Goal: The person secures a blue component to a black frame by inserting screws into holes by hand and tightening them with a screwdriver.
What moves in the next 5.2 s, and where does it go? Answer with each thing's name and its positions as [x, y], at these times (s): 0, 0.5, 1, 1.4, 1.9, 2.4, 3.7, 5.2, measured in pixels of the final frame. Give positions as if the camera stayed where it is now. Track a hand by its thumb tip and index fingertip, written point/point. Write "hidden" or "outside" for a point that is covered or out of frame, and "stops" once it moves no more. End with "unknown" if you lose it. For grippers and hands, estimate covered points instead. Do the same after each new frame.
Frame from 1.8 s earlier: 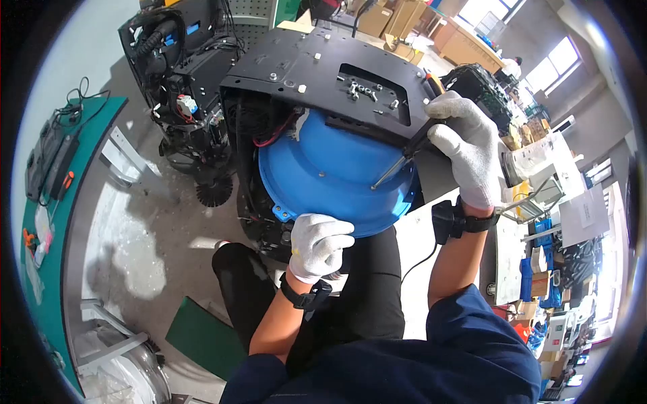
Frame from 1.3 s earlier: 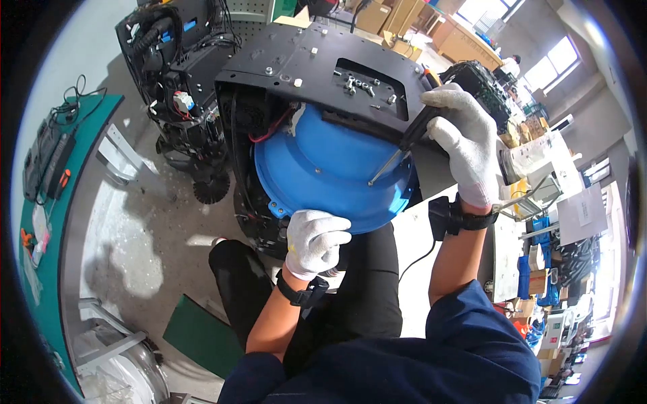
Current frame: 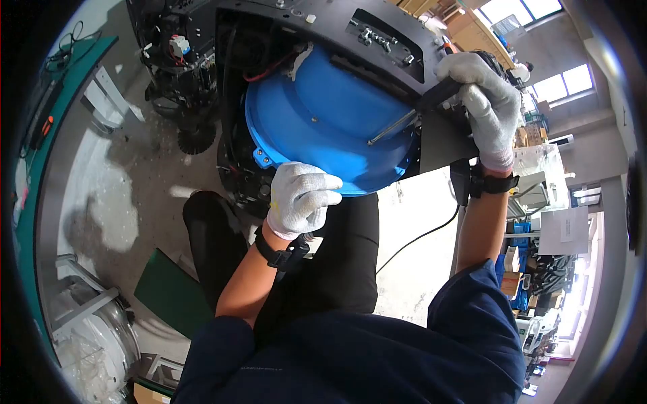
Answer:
left hand: [321, 194]/[335, 198] [322, 195]/[336, 201] [335, 200]/[334, 200] [324, 193]/[335, 202] [325, 192]/[336, 201] [324, 196]/[336, 201] [324, 193]/[334, 201] [333, 197]/[335, 200]
right hand: [462, 83]/[447, 71] [460, 95]/[449, 64] [462, 91]/[456, 59] [463, 86]/[458, 57] [453, 83]/[452, 63] [467, 92]/[457, 67] [470, 89]/[465, 70] [467, 89]/[462, 66]

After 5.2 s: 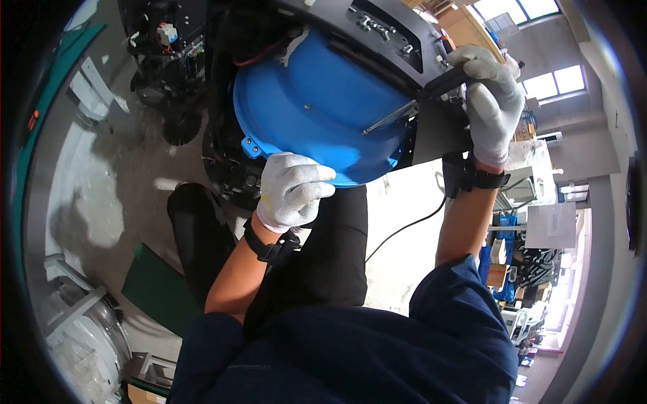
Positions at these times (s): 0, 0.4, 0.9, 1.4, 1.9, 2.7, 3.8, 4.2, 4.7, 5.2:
black-handled screwdriver: [421, 98] [434, 92] [460, 103] [467, 107] [440, 105] [424, 101] [421, 98] [421, 95] [424, 96] [426, 99]
left hand: [327, 188]/[328, 191] [343, 163]/[343, 154] [367, 137]/[352, 131] [365, 134]/[353, 131] [346, 140]/[350, 121] [328, 181]/[338, 161] [325, 184]/[335, 170] stops
right hand: [468, 82]/[464, 58] [480, 77]/[474, 45] [485, 80]/[485, 48] [483, 82]/[489, 51] [467, 91]/[463, 67] [465, 86]/[462, 61] [473, 83]/[470, 64] [469, 83]/[467, 62] [465, 84]/[469, 69] [459, 82]/[487, 43]

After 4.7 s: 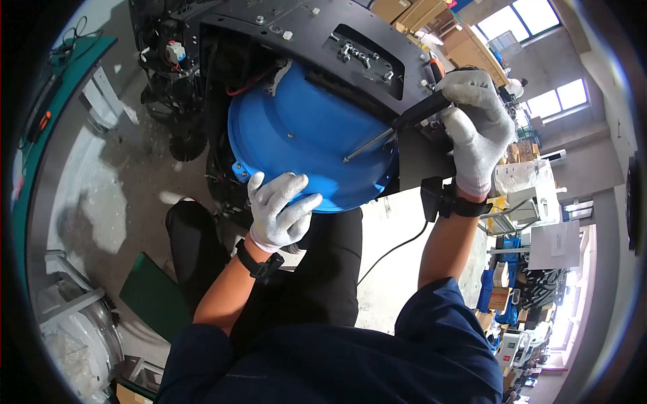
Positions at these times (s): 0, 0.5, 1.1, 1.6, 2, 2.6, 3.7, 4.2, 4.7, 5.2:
black-handled screwdriver: [398, 123] [400, 125] [399, 128] [398, 127] [400, 129] [402, 126] [401, 125] [400, 127] [409, 127] [427, 129]
left hand: [305, 207]/[318, 198] [305, 208]/[317, 197] [306, 206]/[317, 197] [307, 210]/[316, 198] [306, 209]/[317, 198] [303, 208]/[316, 198] [303, 209]/[317, 201] [305, 209]/[317, 199] [300, 204]/[311, 199] [345, 165]/[327, 159]
right hand: [441, 107]/[444, 92] [434, 106]/[464, 61] [442, 112]/[454, 85] [435, 106]/[435, 83] [440, 111]/[442, 90] [439, 110]/[445, 87] [443, 117]/[445, 89] [447, 123]/[441, 95] [449, 112]/[445, 87] [455, 96]/[448, 75]

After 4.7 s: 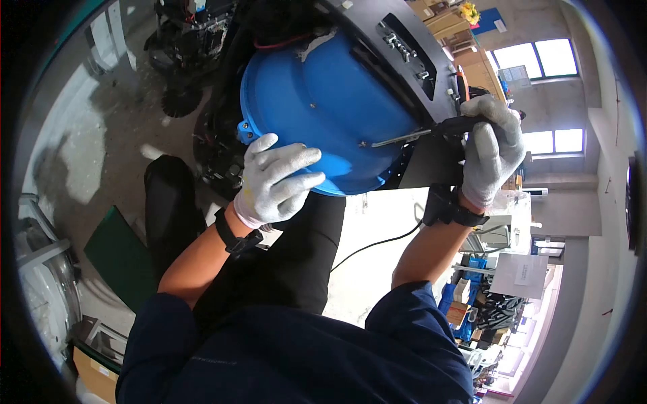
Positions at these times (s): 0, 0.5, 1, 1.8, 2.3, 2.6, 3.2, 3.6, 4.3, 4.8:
black-handled screwdriver: [437, 129] [452, 136] [469, 145] [479, 150] [487, 151] [489, 153] [484, 144] [448, 123] [391, 74] [381, 81]
small silver screw: [362, 144] hidden hidden [370, 31] hidden hidden hidden hidden hidden hidden
left hand: [304, 180]/[317, 177] [363, 150]/[348, 139] [364, 149]/[351, 148] [375, 23]/[371, 15] [402, 43]/[395, 33] [405, 50]/[395, 38] [398, 41]/[406, 35] [307, 98]/[310, 71] [294, 126]/[288, 87] [266, 121]/[275, 104]
right hand: [477, 126]/[480, 104] [485, 114]/[485, 93] [488, 122]/[488, 102] [492, 126]/[491, 108] [496, 128]/[498, 112] [498, 129]/[500, 113] [495, 125]/[497, 110] [480, 116]/[489, 97] [440, 60]/[447, 38] [422, 62]/[433, 39]

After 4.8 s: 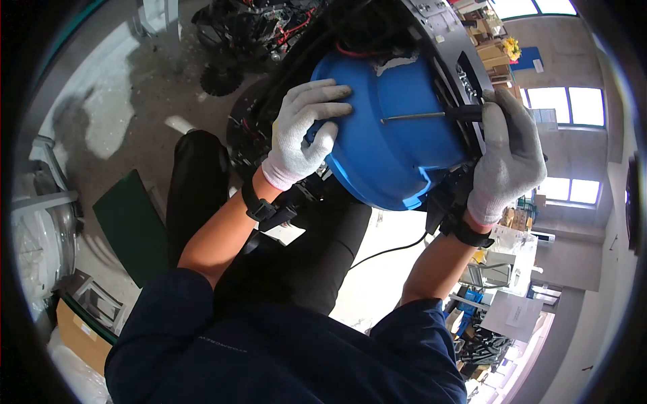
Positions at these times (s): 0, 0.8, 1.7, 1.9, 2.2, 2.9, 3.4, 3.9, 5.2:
black-handled screwdriver: [449, 114] [451, 117] [450, 121] [450, 121] hidden hidden [453, 116] [454, 116] [464, 116]
left hand: [332, 123]/[345, 109] [335, 123]/[344, 109] [335, 124]/[346, 110] [334, 125]/[346, 112] [379, 120]/[383, 105] [403, 132]/[398, 122] [448, 396]/[454, 380] [463, 374]/[468, 355] [363, 116]/[372, 83]
right hand: [486, 107]/[500, 89] [490, 112]/[500, 93] [498, 126]/[498, 94] [496, 125]/[497, 93] [493, 108]/[492, 77] [492, 96]/[489, 80] [490, 95]/[491, 75] [493, 97]/[495, 68] [496, 82]/[485, 49]

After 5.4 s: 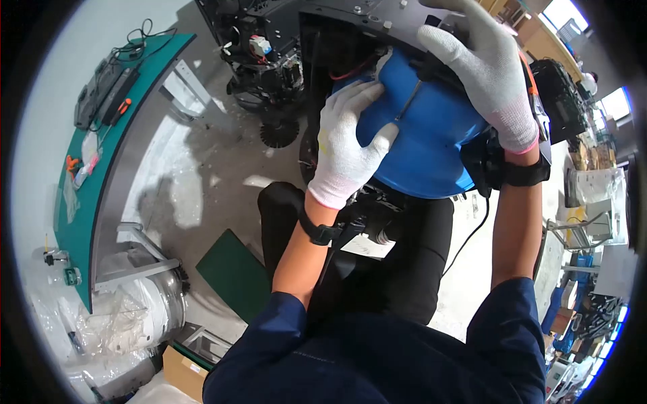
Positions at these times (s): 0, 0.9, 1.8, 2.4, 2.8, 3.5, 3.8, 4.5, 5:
black-handled screwdriver: [424, 74] [426, 73] [427, 72] [434, 69] [432, 73] [436, 73] [439, 73] [436, 73] [434, 74]
left hand: [389, 125]/[378, 88] [362, 139]/[365, 118] stops
right hand: [414, 20]/[420, 12] [431, 23]/[449, 32] [429, 43]/[422, 31] [453, 28]/[439, 24] [437, 29]/[438, 33] [445, 31]/[447, 27] [451, 29]/[451, 25] [456, 31]/[437, 21] [449, 31]/[434, 28]

